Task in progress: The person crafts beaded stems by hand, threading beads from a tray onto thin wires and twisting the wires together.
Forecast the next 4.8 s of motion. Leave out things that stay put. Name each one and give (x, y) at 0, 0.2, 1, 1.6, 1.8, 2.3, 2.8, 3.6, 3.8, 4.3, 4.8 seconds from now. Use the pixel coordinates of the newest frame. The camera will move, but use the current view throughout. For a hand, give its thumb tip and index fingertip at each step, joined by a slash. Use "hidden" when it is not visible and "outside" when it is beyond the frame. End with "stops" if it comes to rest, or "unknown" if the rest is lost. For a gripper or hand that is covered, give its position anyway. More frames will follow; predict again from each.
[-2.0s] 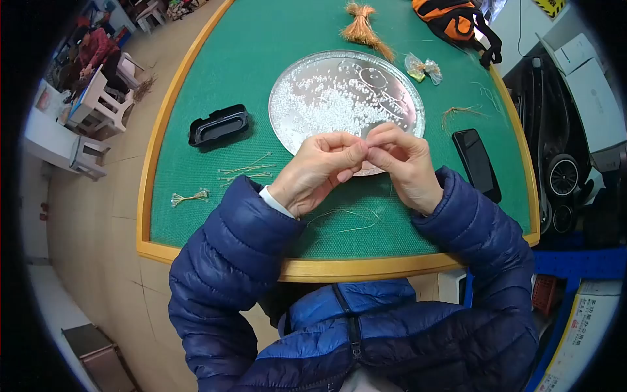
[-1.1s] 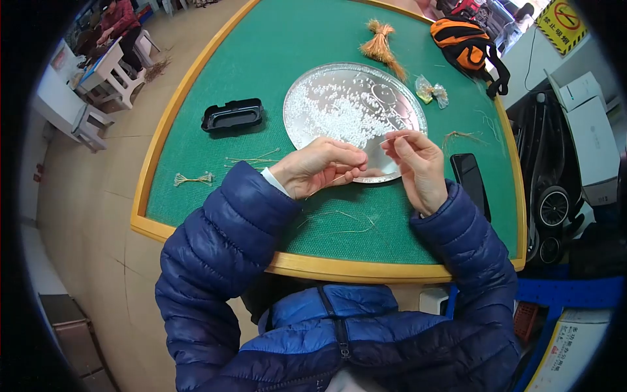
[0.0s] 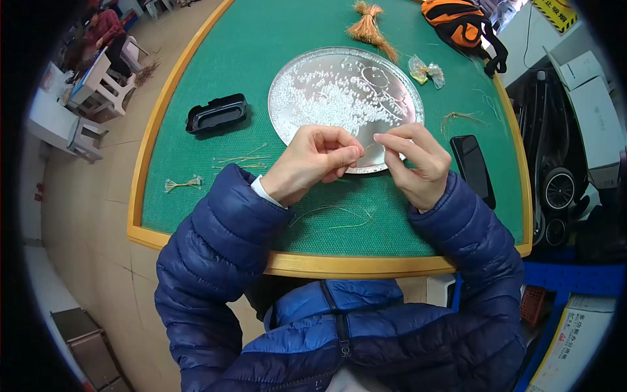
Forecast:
thin gold wire with beaded ends: (368, 146) (368, 146) (373, 147) (372, 153) (372, 150) (373, 163) (374, 165) (373, 166) (375, 168) (371, 156) (376, 169)
left hand: (361, 153)/(361, 156) (360, 152)/(362, 154) (362, 153)/(365, 153) (364, 155)/(368, 156) (363, 151)/(367, 152) (366, 168)/(369, 167) (368, 173)/(370, 172) (367, 173)/(369, 172) (368, 176)/(369, 176) (363, 158)/(366, 160) (369, 173)/(371, 174)

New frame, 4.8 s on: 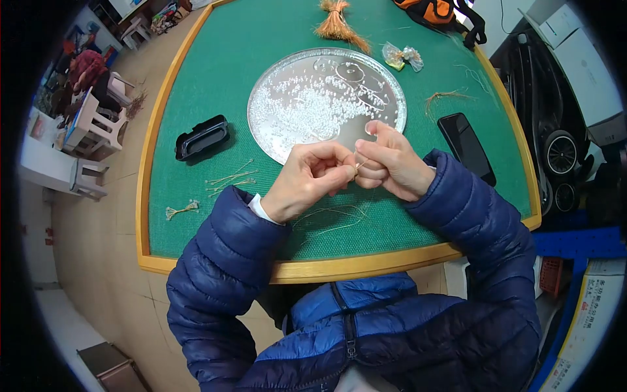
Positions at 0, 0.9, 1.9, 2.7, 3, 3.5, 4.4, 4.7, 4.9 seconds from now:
thin gold wire with beaded ends: (357, 167) (347, 152) (325, 137) (336, 133) hidden hidden hidden (333, 141) (345, 127)
left hand: (349, 172)/(351, 173) (335, 157)/(336, 159) (295, 131)/(304, 130) (320, 140)/(320, 137) (302, 129)/(307, 124) (262, 131)/(272, 126) (281, 147)/(292, 139) (295, 142)/(303, 135) (321, 144)/(326, 137)
right hand: (363, 155)/(359, 132) (369, 142)/(372, 113) (352, 147)/(349, 140) (353, 133)/(350, 131) (351, 134)/(349, 132) (349, 133)/(344, 129) (356, 135)/(351, 135) (357, 131)/(352, 129) (364, 133)/(360, 127)

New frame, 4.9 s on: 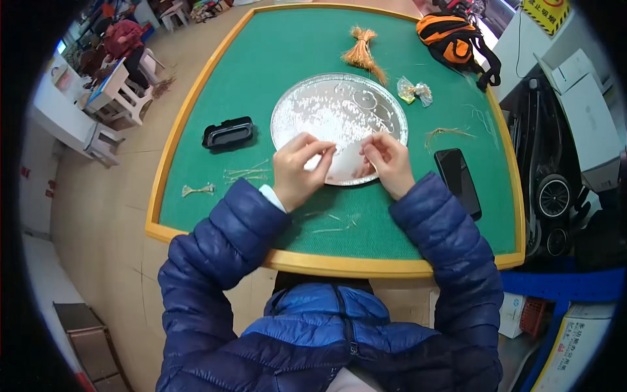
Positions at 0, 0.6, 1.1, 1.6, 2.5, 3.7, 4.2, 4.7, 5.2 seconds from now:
thin gold wire with beaded ends: (349, 146) (350, 160) (348, 164) (348, 165) (344, 164) (348, 158) stops
left hand: (327, 157)/(331, 152) (338, 171)/(342, 165) (335, 175)/(339, 167) (339, 176)/(339, 170) (338, 166)/(341, 170) (335, 163)/(342, 158) stops
right hand: (365, 154)/(362, 148) (355, 162)/(350, 156) (353, 165)/(347, 157) (352, 165)/(346, 158) (347, 165)/(345, 155) (367, 147)/(363, 140) stops

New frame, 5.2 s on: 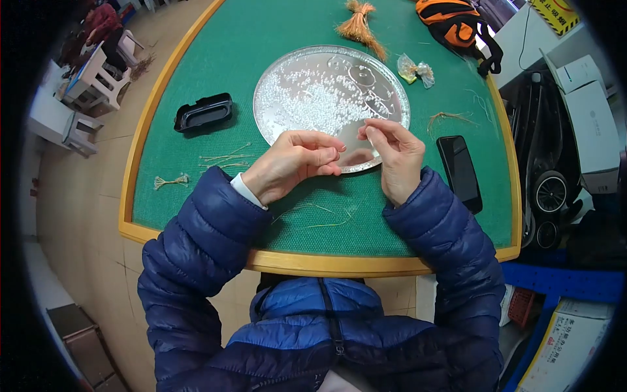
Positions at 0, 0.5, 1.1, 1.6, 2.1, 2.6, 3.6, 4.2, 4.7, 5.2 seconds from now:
thin gold wire with beaded ends: (351, 144) (347, 148) (346, 140) (345, 143) (348, 141) (348, 152) (345, 148) (345, 159) (342, 148) (346, 155)
left hand: (333, 154)/(342, 148) (330, 152)/(339, 150) (333, 147)/(336, 150) (333, 149)/(335, 152) (334, 147)/(336, 149) (341, 157)/(343, 158) (335, 150)/(338, 152) (341, 163)/(340, 165) (334, 151)/(334, 152) unknown
right hand: (370, 133)/(368, 124) (372, 148)/(364, 137) (370, 138)/(366, 127) (365, 145)/(363, 134) (367, 145)/(364, 135) (360, 147)/(358, 125) (356, 150)/(371, 122) (352, 153)/(357, 133) (357, 143)/(368, 121) (354, 146)/(357, 127)

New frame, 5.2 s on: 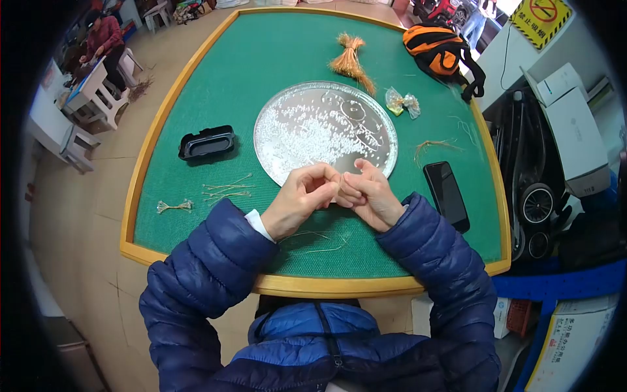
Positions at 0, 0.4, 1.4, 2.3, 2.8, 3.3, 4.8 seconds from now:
thin gold wire with beaded ends: (340, 185) (334, 173) (339, 182) (233, 183) stops
thin gold wire: (324, 250) (324, 250) (324, 250) (324, 250) (324, 250) (334, 255) (337, 169)
right hand: (347, 177)/(349, 159) (352, 175)/(355, 156) (361, 175)/(376, 157) (364, 163)/(366, 152) (359, 173)/(357, 169) (357, 174)/(358, 173) (346, 177)/(343, 169)

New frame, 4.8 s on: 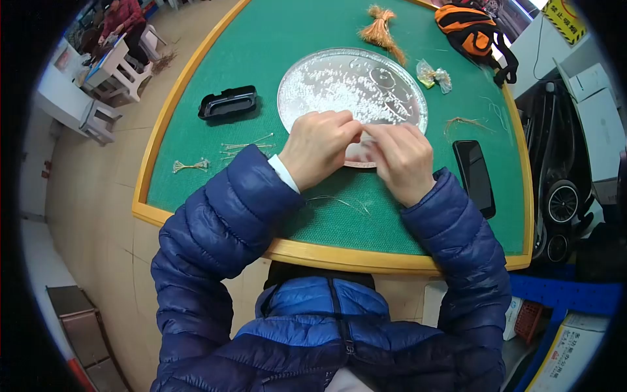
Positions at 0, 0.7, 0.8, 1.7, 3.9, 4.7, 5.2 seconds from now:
thin gold wire: (362, 130) (368, 119) (364, 119) (354, 139) (368, 141) stops
left hand: (345, 137)/(347, 133) (342, 94)/(346, 87) (346, 97)/(354, 94) (327, 89)/(330, 98) (352, 146)/(354, 144) stops
right hand: (372, 139)/(370, 130) (383, 133)/(378, 130) (375, 140)/(372, 136) (369, 168)/(367, 170) (374, 139)/(367, 135) (370, 142)/(369, 136) (370, 144)/(365, 139)

